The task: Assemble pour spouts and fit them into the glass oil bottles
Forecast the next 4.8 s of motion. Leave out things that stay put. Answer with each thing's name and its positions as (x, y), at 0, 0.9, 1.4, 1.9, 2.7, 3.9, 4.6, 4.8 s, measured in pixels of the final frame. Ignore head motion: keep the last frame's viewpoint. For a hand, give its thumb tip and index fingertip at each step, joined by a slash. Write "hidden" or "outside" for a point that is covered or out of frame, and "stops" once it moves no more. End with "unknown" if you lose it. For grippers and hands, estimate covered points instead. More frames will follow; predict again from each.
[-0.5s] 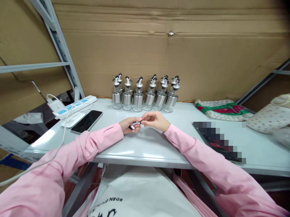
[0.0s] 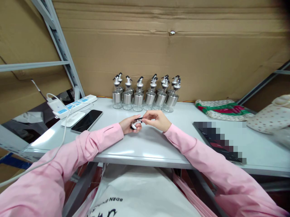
left hand: (142, 114)/(140, 123) (137, 110)/(138, 124) (142, 118)/(140, 128) unknown
right hand: (141, 121)/(143, 121) (140, 124)/(142, 126) (138, 129)/(142, 129) (139, 132)/(134, 121) (140, 133)/(133, 125) (140, 119)/(138, 118) (147, 75)/(142, 76) (141, 85)/(142, 82)

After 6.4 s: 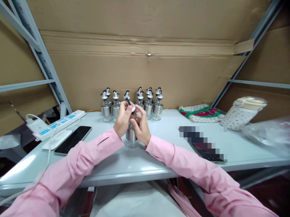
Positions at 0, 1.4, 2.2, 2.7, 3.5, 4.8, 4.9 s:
silver pour spout with black lever: (131, 107) (133, 114) (132, 115) (127, 102) (128, 98) (127, 96) (127, 96)
glass oil bottle with steel sleeve: (132, 133) (131, 135) (130, 134) (127, 117) (129, 114) (127, 111) (127, 111)
left hand: (133, 105)/(133, 105) (139, 132)/(132, 109) (137, 135)/(132, 110) (130, 126)/(125, 109) (129, 130)/(128, 115) (129, 127)/(125, 116) (129, 127)/(127, 116)
right hand: (131, 119)/(135, 105) (128, 127)/(134, 116) (130, 123)/(132, 117) (130, 123)/(131, 107) (130, 130)/(129, 117) (139, 121)/(139, 112) (141, 117)/(141, 112)

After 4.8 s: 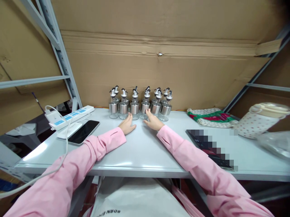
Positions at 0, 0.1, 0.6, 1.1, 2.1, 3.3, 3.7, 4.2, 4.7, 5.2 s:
glass oil bottle with steel sleeve: (166, 110) (166, 110) (166, 110) (166, 110) (165, 108) (141, 132) (142, 134) (143, 137) (144, 134) (151, 118)
silver pour spout: (169, 96) (169, 96) (169, 96) (169, 96) (168, 96) (143, 113) (143, 114) (144, 112) (154, 107) (171, 99)
black spout lever: hidden hidden hidden hidden hidden (144, 109) (142, 110) (143, 107) (157, 103) (175, 94)
black ribbed spout stopper: hidden hidden hidden hidden hidden hidden hidden (144, 119) (152, 111) (168, 102)
left hand: (135, 125)/(131, 114) (135, 125)/(133, 114) (135, 125)/(137, 115) (122, 113)/(120, 102) (125, 118)/(127, 106) (145, 146)/(148, 136) (148, 146)/(152, 133) (149, 150)/(150, 140) (150, 147)/(150, 139) (147, 131)/(144, 125)
right hand: (145, 119)/(146, 112) (148, 116)/(148, 112) (150, 118)/(154, 106) (158, 111)/(171, 100) (157, 111)/(161, 104) (142, 117)/(138, 114) (143, 118)/(139, 116) (147, 112)/(140, 114) (145, 118)/(150, 105) (157, 103)/(168, 99)

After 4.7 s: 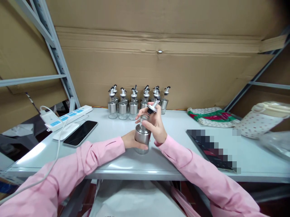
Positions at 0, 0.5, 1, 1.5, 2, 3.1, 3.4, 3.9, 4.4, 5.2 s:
glass oil bottle with steel sleeve: (142, 137) (150, 118) (166, 113) (166, 112) stops
silver pour spout: (153, 108) (171, 99) (182, 99) (178, 100) (173, 101) (136, 128) (136, 130) (139, 130) (138, 131) (131, 122)
black spout lever: (156, 102) (176, 93) (185, 94) (180, 95) (174, 97) (136, 123) (136, 124) hidden hidden (147, 124)
black ribbed spout stopper: (150, 112) (168, 102) (180, 102) (177, 103) (172, 105) (136, 132) (137, 133) (139, 133) (138, 132) (129, 124)
left hand: (149, 148)/(149, 140) (146, 132)/(143, 125) (145, 131)/(143, 127) (146, 132)/(144, 128) (146, 133)/(144, 129) (144, 135)/(139, 132) (145, 136)/(141, 134) (147, 138)/(141, 137) (147, 137)/(140, 139) (138, 124)/(131, 124)
right hand: (143, 119)/(149, 105) (157, 102)/(168, 98) (171, 102)/(181, 97) (166, 104)/(177, 99) (166, 109)/(172, 101) (139, 125)/(135, 119) (138, 128)/(136, 122) (138, 125)/(141, 126) (139, 124)/(142, 128) (151, 121)/(151, 126)

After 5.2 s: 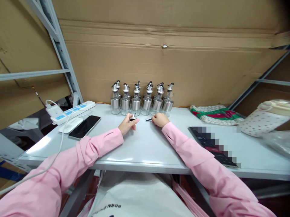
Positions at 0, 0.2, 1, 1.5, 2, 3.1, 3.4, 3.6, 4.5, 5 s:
silver pour spout: (133, 118) (136, 118) (140, 122) (139, 122) (136, 120) (135, 121) (134, 121) (133, 121) (136, 116) (142, 115)
black ribbed spout stopper: (132, 120) (134, 120) (138, 123) (137, 126) (136, 123) (133, 122) (131, 122) (131, 121) (133, 115) (137, 116)
left hand: (141, 120)/(133, 119) (140, 119)/(137, 120) (139, 118)/(137, 120) (142, 121)/(141, 125) (140, 119)/(137, 118) (135, 113)/(136, 123) (133, 111)/(131, 125) (134, 111)/(130, 124) (133, 114)/(132, 115) (134, 115)/(135, 120)
right hand: (153, 117)/(153, 123) (154, 117)/(154, 121) (142, 116)/(144, 121) (141, 117)/(142, 120) (142, 116)/(144, 122) (138, 123)/(137, 119) (136, 123)/(138, 120) (135, 123)/(138, 122) (137, 112)/(139, 120) (143, 113)/(141, 114)

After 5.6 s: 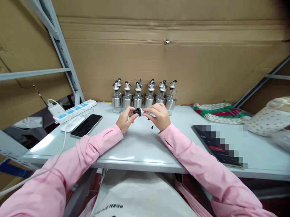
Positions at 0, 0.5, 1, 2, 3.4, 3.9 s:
silver pour spout: (141, 112) (140, 112) (141, 112) (139, 113) (134, 131) (131, 131)
black ribbed spout stopper: (137, 112) (136, 112) (137, 112) (129, 117) stops
left hand: (138, 114)/(135, 113) (135, 114)/(135, 112) (136, 114)/(135, 111) (130, 114)/(134, 108) (136, 136)/(136, 131) (153, 150)/(154, 150)
right hand: (142, 114)/(143, 112) (142, 113)/(143, 114) (143, 109)/(146, 118) (142, 115)/(140, 114) (155, 105)/(155, 100) (155, 105)/(157, 99)

